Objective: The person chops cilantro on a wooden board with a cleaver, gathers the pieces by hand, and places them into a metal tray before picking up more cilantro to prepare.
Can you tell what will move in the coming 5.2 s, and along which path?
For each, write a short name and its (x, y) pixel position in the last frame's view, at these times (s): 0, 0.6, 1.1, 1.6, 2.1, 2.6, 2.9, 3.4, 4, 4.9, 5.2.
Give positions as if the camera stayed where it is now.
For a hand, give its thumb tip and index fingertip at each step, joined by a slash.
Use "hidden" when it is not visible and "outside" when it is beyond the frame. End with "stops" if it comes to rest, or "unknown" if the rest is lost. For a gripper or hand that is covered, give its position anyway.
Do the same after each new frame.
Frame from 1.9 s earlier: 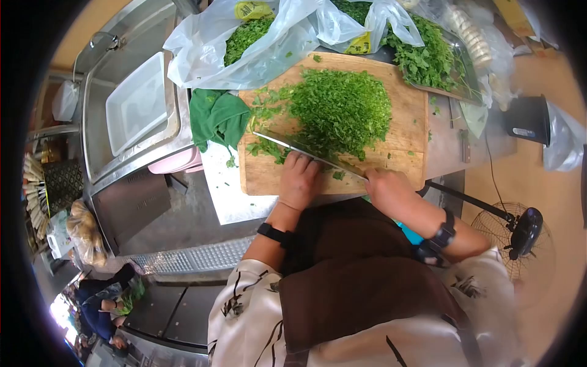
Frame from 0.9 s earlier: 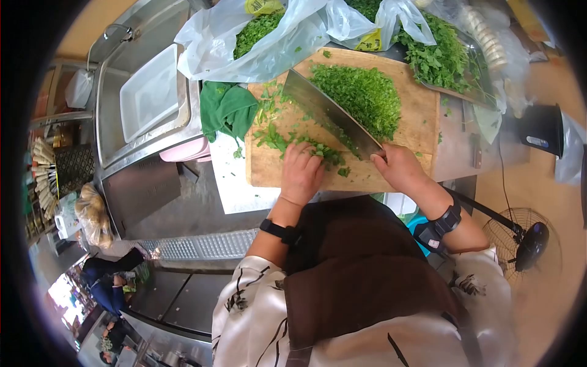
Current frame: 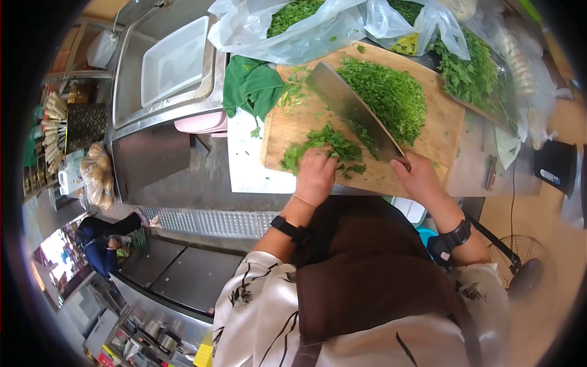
cleaver with wooden handle: (360, 116) (388, 109) (387, 100) stops
bunch of cilantro: (321, 150) (318, 150) (306, 157) (321, 150) (324, 147) (320, 149) (319, 148) (319, 150) (301, 150) (335, 137) (330, 143)
pile of chopped cilantro: (385, 101) (365, 106) stops
right hand: (393, 162)/(400, 166) (413, 140)/(421, 137) (310, 141)/(315, 136) (309, 126)/(314, 125) (316, 111)/(317, 113) (318, 124)/(311, 122) (317, 124)/(310, 121) (315, 134)/(311, 132) (307, 122)/(306, 120) (429, 242)/(426, 247) (445, 230)/(452, 227)

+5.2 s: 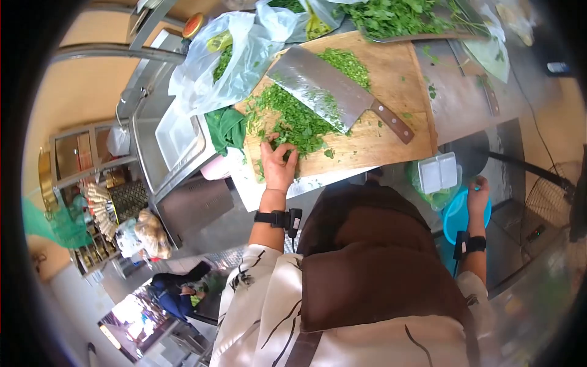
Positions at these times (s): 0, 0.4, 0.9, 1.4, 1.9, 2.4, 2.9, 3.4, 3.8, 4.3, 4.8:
cleaver with wooden handle: (330, 93) (330, 93) (330, 93) (330, 93) (330, 87) (336, 90) (294, 133) (298, 129) (295, 134) (294, 135) (295, 140)
bunch of cilantro: (289, 144) (282, 140) (269, 141) (270, 145) (277, 144) (278, 142) (280, 140) (280, 139) (279, 141) (278, 145) (276, 149)
left hand: (295, 152)/(292, 149) (291, 148)/(287, 147) (287, 149)/(282, 146) (282, 147)/(277, 145) (286, 147)/(283, 145) (288, 148)/(286, 143) (292, 144)/(289, 143) (292, 145)/(289, 143) (291, 147)/(289, 146) (290, 149)/(288, 146) (288, 153)/(286, 151)
right hand: (472, 182)/(478, 176) (398, 126)/(398, 120) (253, 111)/(244, 105) (275, 133)/(261, 133) (361, 125)/(355, 100) (360, 125)/(361, 113) (330, 164)/(327, 154) (327, 157)/(330, 150) (326, 157)/(329, 154) (324, 156)/(328, 151) (325, 163)/(329, 159)

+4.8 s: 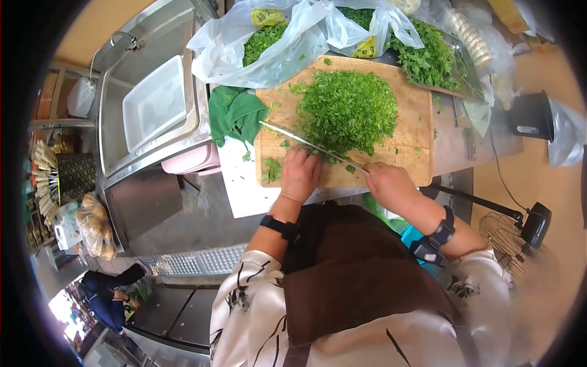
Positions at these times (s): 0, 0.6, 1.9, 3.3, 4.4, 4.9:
cleaver with wooden handle: (319, 149) (319, 160) (315, 168) (335, 139) (325, 148) (309, 163)
bunch of cilantro: (305, 152) (290, 163) (284, 171) (302, 149) (294, 153) (285, 160)
left hand: (317, 160)/(317, 157) (316, 162)/(316, 158) (310, 171)/(312, 165) (303, 160)/(303, 157) (297, 166)/(297, 161) (296, 168)/(295, 164)
right hand: (369, 178)/(371, 174) (369, 188)/(371, 183) (365, 196)/(368, 190) (377, 176)/(378, 170) (370, 181)/(374, 179) (355, 191)/(360, 188)

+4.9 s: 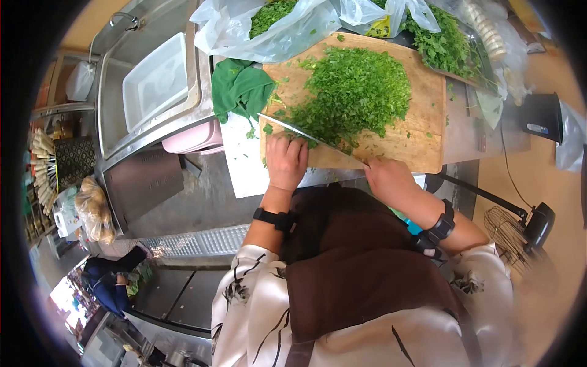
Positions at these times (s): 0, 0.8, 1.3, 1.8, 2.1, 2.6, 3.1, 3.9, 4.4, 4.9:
cleaver with wooden handle: (317, 142) (317, 148) (327, 133) (325, 133) (319, 138) (311, 141) (328, 121) (352, 113) (351, 121) (320, 129)
bunch of cilantro: (292, 138) (294, 150) (297, 140) (294, 134) (291, 145) (284, 152) (295, 141) stops
left hand: (303, 146)/(302, 142) (304, 154)/(295, 152) (306, 155)/(295, 150) (300, 143)/(302, 139) (288, 144)/(289, 141) (279, 157)/(274, 149) (244, 160)/(237, 145) (275, 113)/(277, 96) (289, 130)/(283, 119) (297, 151)/(288, 144)
right hand: (366, 173)/(371, 171) (366, 175)/(373, 174) (373, 167)/(379, 167) (372, 169)/(375, 164) (370, 169)/(374, 167) (365, 171)/(370, 169) (374, 163)/(382, 165) (392, 164)/(397, 168) (390, 169)/(396, 173) (366, 165)/(371, 165)

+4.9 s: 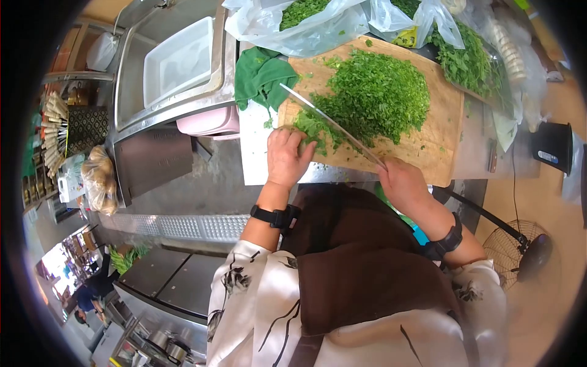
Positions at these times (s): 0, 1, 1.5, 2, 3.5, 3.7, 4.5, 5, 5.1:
cleaver with wooden handle: (338, 128) (323, 138) (328, 149) (321, 155) (326, 139) (324, 145) (321, 160) (329, 143) (331, 145)
left hand: (312, 146)/(305, 138) (305, 150)/(304, 146) (304, 152)/(303, 150) (300, 158)/(299, 156) (299, 150)/(296, 147) (299, 155)/(299, 151) (294, 161)/(297, 157) (304, 156)/(308, 152) (306, 153)/(309, 149)
right hand: (378, 168)/(383, 169) (371, 174)/(380, 176) (372, 177)/(380, 176) (370, 181)/(375, 179) (375, 173)/(382, 172) (372, 178)/(379, 177) (372, 184)/(378, 181) (378, 176)/(386, 177) (380, 173)/(388, 175)

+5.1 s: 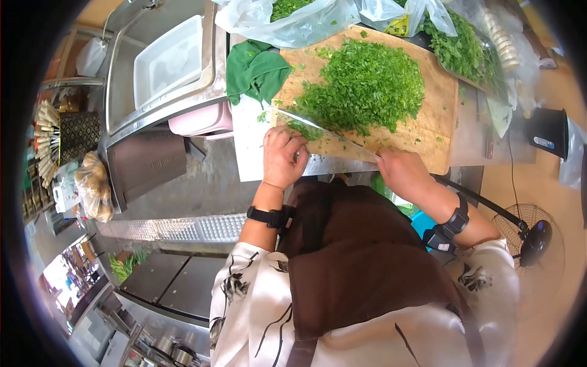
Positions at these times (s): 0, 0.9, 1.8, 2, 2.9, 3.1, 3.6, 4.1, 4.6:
cleaver with wooden handle: (327, 135) (326, 132) (327, 151) (341, 133) (434, 117) (422, 92) (390, 47) (454, 119) (432, 124)
pile of chopped cilantro: (367, 86) (367, 86) (367, 86) (375, 85) (380, 58) (380, 58) (380, 58) (395, 72) (395, 76)
plastic bag of chopped greens: (288, 17) (288, 17) (288, 17) (288, 17) (304, 4) outside (300, 11) stops
left hand: (302, 145)/(304, 140) (300, 144)/(300, 140) (285, 149)/(285, 144) (282, 146)/(283, 140) (347, 48)/(352, 30) (302, 7)/outside (269, 23)/(262, 25) (344, 92)/(326, 69) (400, 113)/(373, 89)
right hand: (378, 162)/(387, 163) (376, 160)/(384, 160) (372, 171)/(379, 172) (381, 159)/(388, 162) (438, 169)/(438, 180) (439, 155)/(440, 170) (401, 81)/(404, 91) (460, 157)/(458, 171) (439, 160)/(442, 169)

